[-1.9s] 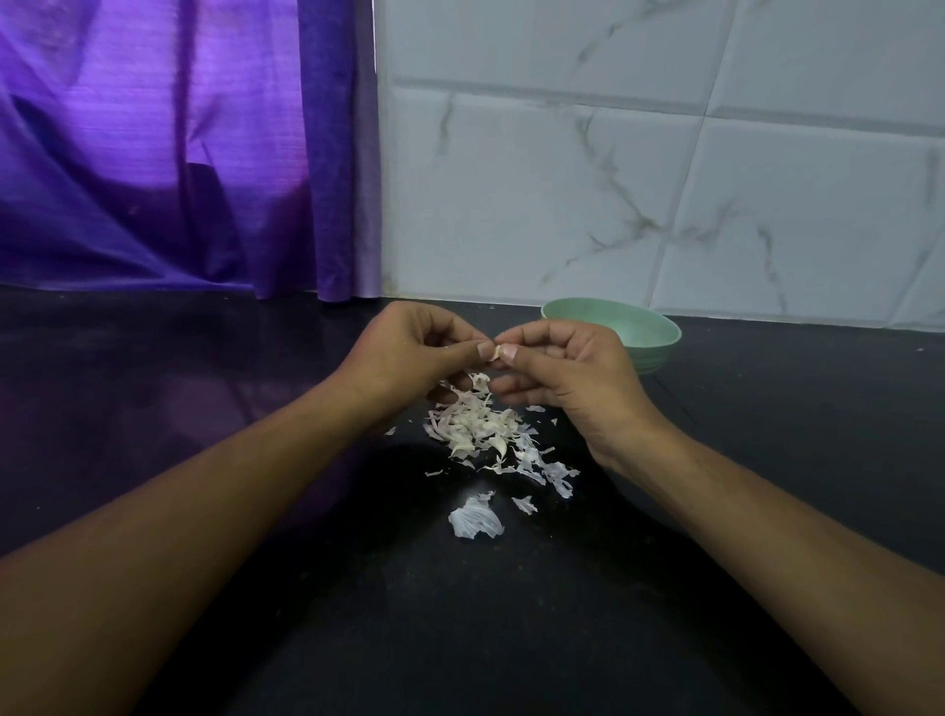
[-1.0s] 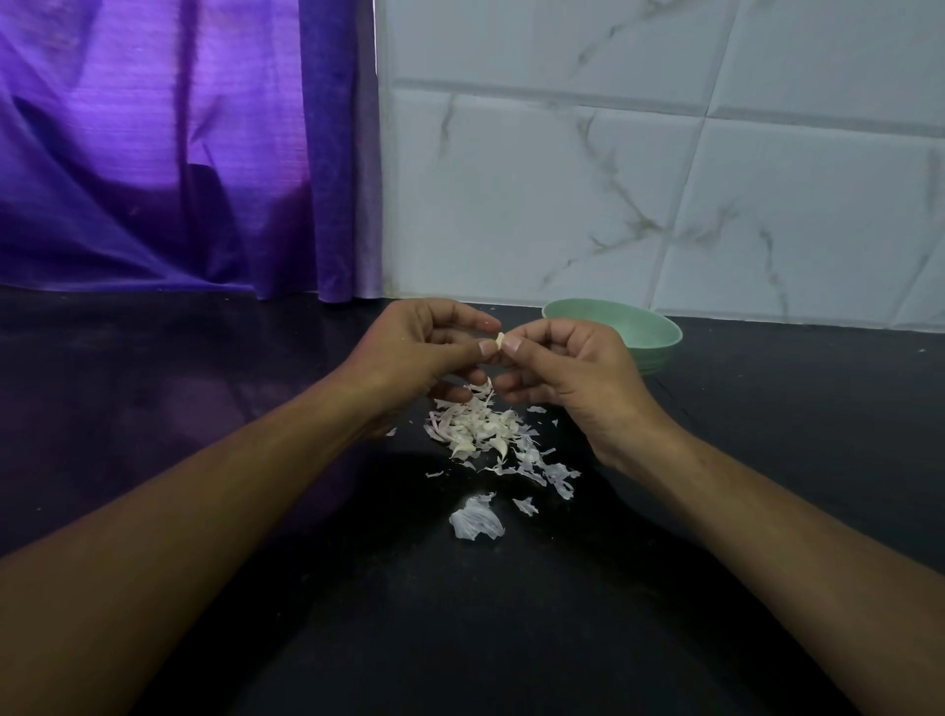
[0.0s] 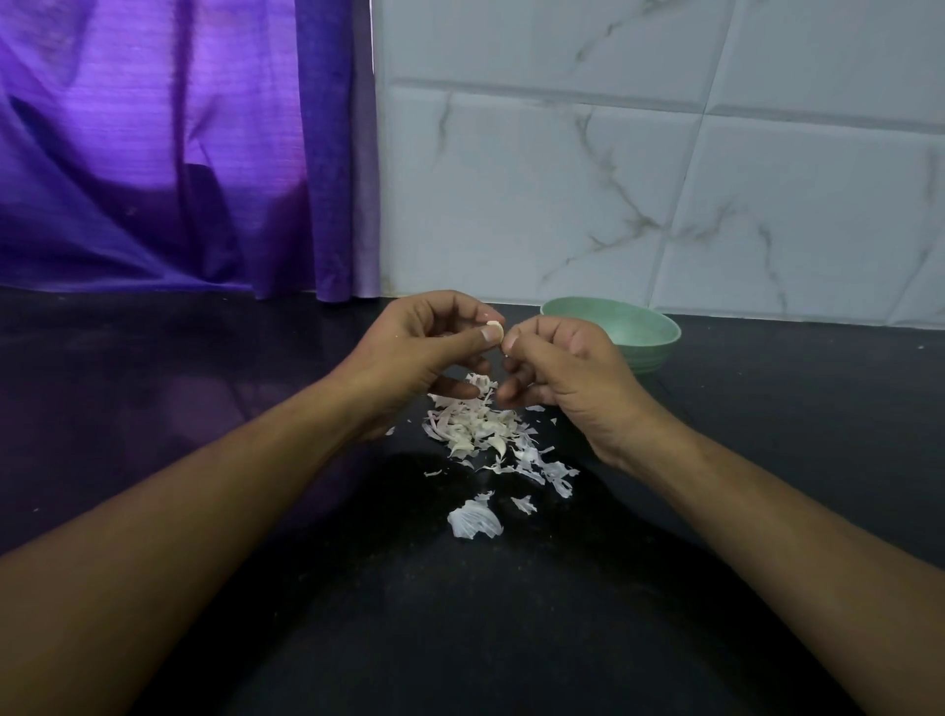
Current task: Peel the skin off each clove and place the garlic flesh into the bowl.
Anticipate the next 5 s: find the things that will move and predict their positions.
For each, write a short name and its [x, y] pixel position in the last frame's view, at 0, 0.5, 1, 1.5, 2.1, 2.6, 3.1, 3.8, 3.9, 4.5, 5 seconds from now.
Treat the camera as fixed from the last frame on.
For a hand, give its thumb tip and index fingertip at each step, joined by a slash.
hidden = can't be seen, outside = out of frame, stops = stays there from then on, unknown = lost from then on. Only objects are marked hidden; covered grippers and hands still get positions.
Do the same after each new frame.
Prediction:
small garlic clove: [495, 328] [493, 340] [498, 334] [491, 338] [504, 334] [503, 330] [501, 339] [500, 328] [523, 307] hidden hidden
left hand: [497, 337]/[498, 331] [491, 334]/[478, 348] [490, 326]/[493, 344] [492, 324]/[489, 350] [499, 326]/[493, 338] [499, 339]/[490, 343] [498, 347]/[489, 349] [499, 341]/[485, 348] [497, 337]/[484, 346] [502, 443]/[508, 416] [497, 434]/[498, 414]
right hand: [505, 348]/[501, 357] [496, 350]/[498, 348] [506, 346]/[501, 343] [504, 343]/[499, 330] [507, 346]/[501, 328] [511, 333]/[505, 331] [512, 341]/[506, 340] [504, 337]/[501, 336] [528, 314]/[526, 312] [617, 289]/[607, 283] [512, 373]/[527, 376]

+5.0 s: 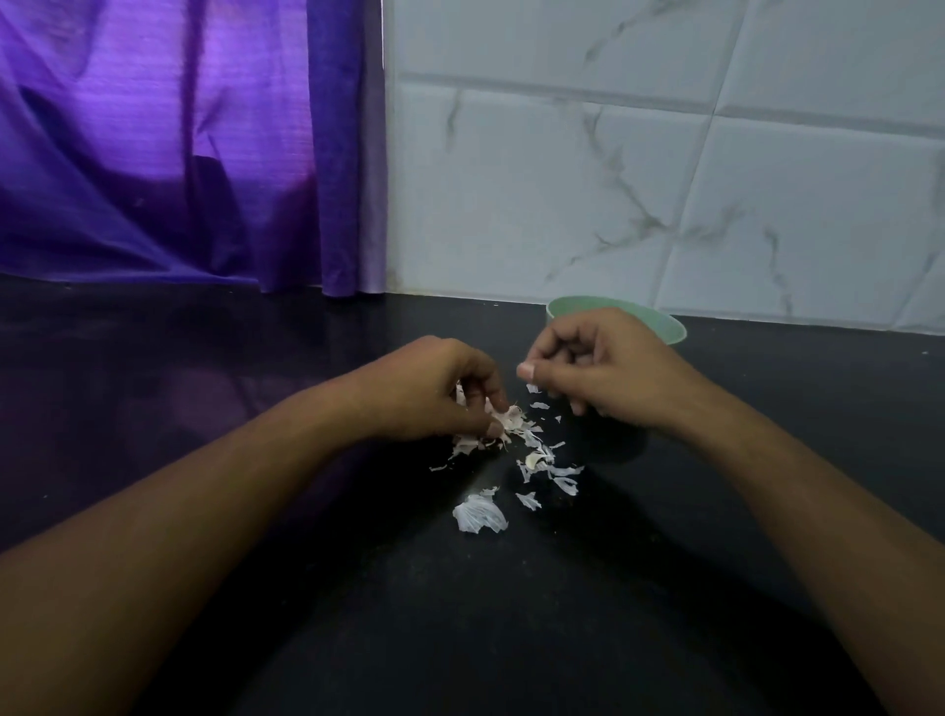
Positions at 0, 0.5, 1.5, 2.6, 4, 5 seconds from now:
small garlic clove: hidden [500, 412] [500, 364] [503, 342] [505, 348] [509, 337]
left hand: [502, 430]/[504, 410] [496, 412]/[494, 413] [507, 381]/[494, 375] [498, 339]/[498, 339] [494, 345]/[495, 355] [503, 344]/[504, 351]
right hand: [519, 370]/[533, 373] [495, 433]/[515, 416] [516, 373]/[514, 374] [507, 369]/[528, 349] [512, 351]/[508, 343] [512, 346]/[512, 333]

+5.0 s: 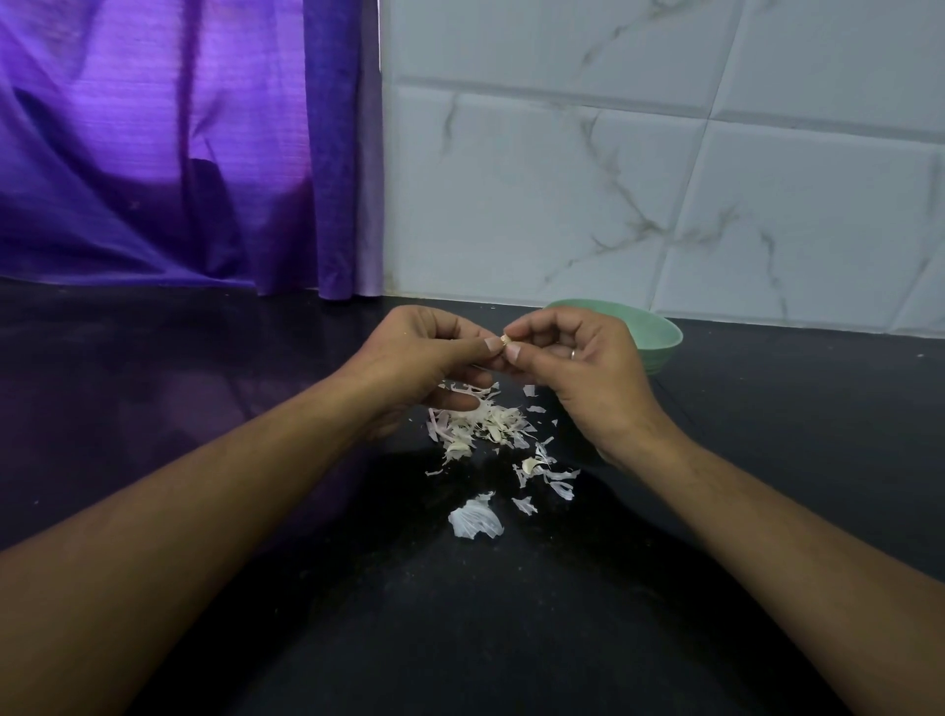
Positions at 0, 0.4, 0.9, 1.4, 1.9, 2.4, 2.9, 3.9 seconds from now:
small garlic clove: [505, 341] [506, 338] [499, 341] [500, 344] [517, 315] [504, 341] [504, 339] [502, 348]
left hand: [499, 348]/[500, 355] [498, 345]/[500, 354] [489, 351]/[489, 363] [491, 352]/[491, 362] [485, 366]/[486, 382] [496, 334]/[491, 350] [496, 334]/[496, 355] [488, 349]/[492, 357]
right hand: [508, 350]/[508, 337] [510, 349]/[510, 333] [502, 351]/[503, 339] [502, 356]/[505, 344] [518, 329]/[519, 318] [513, 346]/[510, 336] [504, 355]/[504, 342] [500, 357]/[501, 339]

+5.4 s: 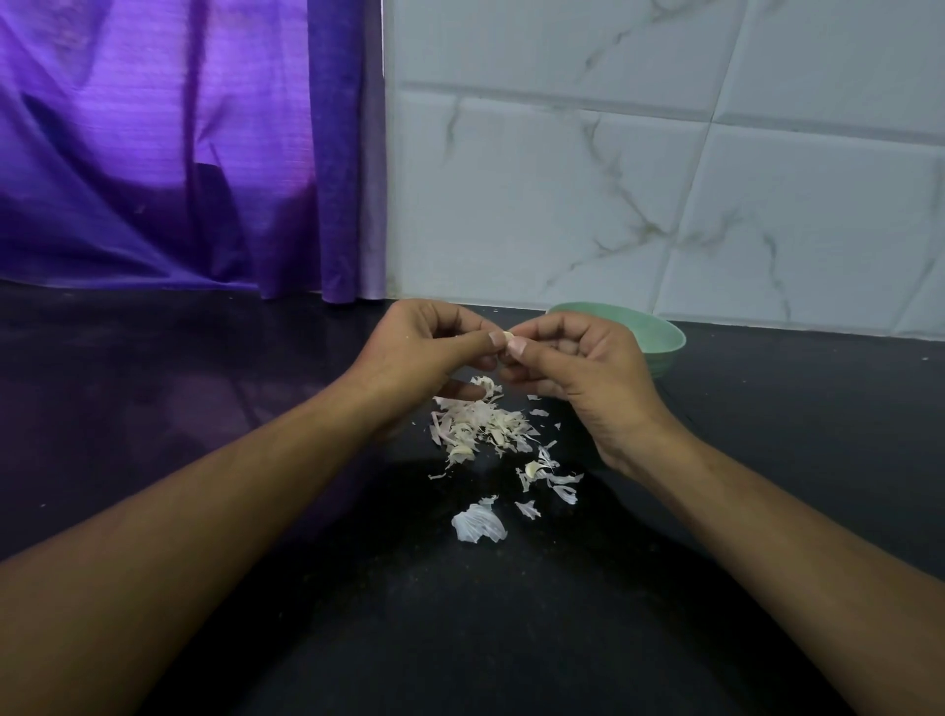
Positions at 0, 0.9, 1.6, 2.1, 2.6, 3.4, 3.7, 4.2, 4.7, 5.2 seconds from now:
small garlic clove: [508, 338] [505, 339] [501, 346] [505, 346] [508, 348] [508, 345] [504, 348] [501, 346] [536, 317] [515, 337]
left hand: [500, 339]/[499, 347] [498, 345]/[500, 355] [504, 338]/[490, 354] [495, 348]/[497, 358] [503, 357]/[481, 357] [500, 354]/[503, 361] [500, 356]/[503, 363] [494, 359]/[499, 369] [496, 347]/[482, 382] [504, 360]/[502, 358]
right hand: [515, 351]/[512, 343] [508, 353]/[505, 347] [505, 362]/[505, 352] [508, 353]/[510, 347] [512, 354]/[512, 341] [513, 356]/[516, 345] [507, 359]/[511, 348] [506, 354]/[496, 340] [540, 320]/[538, 314] [522, 345]/[525, 337]

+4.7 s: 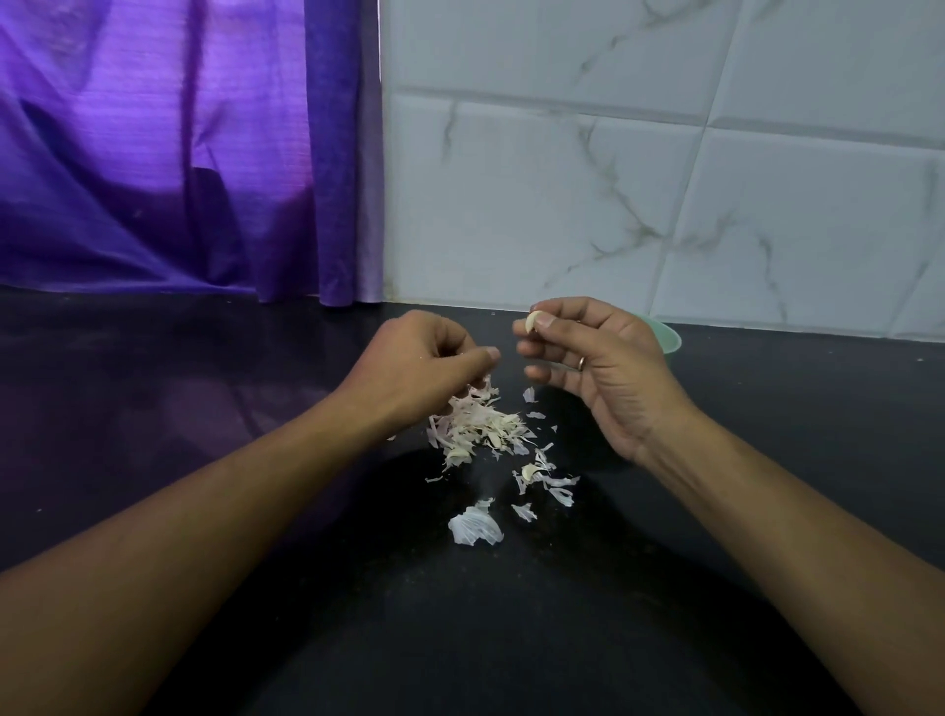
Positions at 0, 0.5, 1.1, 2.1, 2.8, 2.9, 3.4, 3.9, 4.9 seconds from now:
small garlic clove: [532, 320] [511, 340] [508, 347] [518, 319] [524, 334] [520, 345] [591, 285] hidden hidden
left hand: [492, 350]/[478, 385] [501, 363]/[499, 361] [491, 353]/[498, 358] [486, 357]/[488, 372] [501, 360]/[481, 362] [503, 355]/[484, 360] [492, 352]/[485, 363] [482, 344]/[443, 370] [468, 419]/[457, 414]
right hand: [536, 323]/[534, 318] [518, 349]/[521, 340] [517, 356]/[516, 343] [521, 336]/[510, 332] [523, 337]/[522, 328] [519, 347]/[519, 339] [586, 293]/[591, 278] [620, 287]/[611, 293] [491, 419]/[501, 416]

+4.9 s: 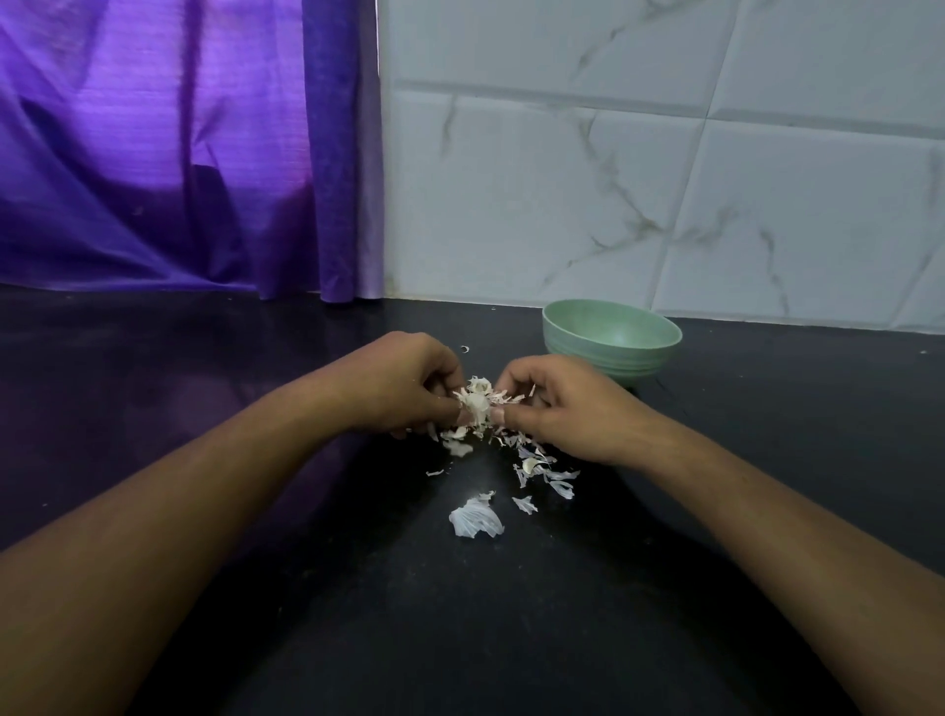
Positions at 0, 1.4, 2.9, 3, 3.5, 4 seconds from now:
left hand: [468, 413]/[457, 408] [462, 405]/[482, 402] [493, 375]/[491, 371] [491, 376]/[486, 369] [492, 375]/[482, 366] [496, 366]/[491, 354]
right hand: [491, 413]/[501, 410] [526, 475]/[516, 445] [503, 377]/[509, 363] [502, 375]/[506, 361] [497, 387]/[498, 367] [500, 371]/[501, 359]

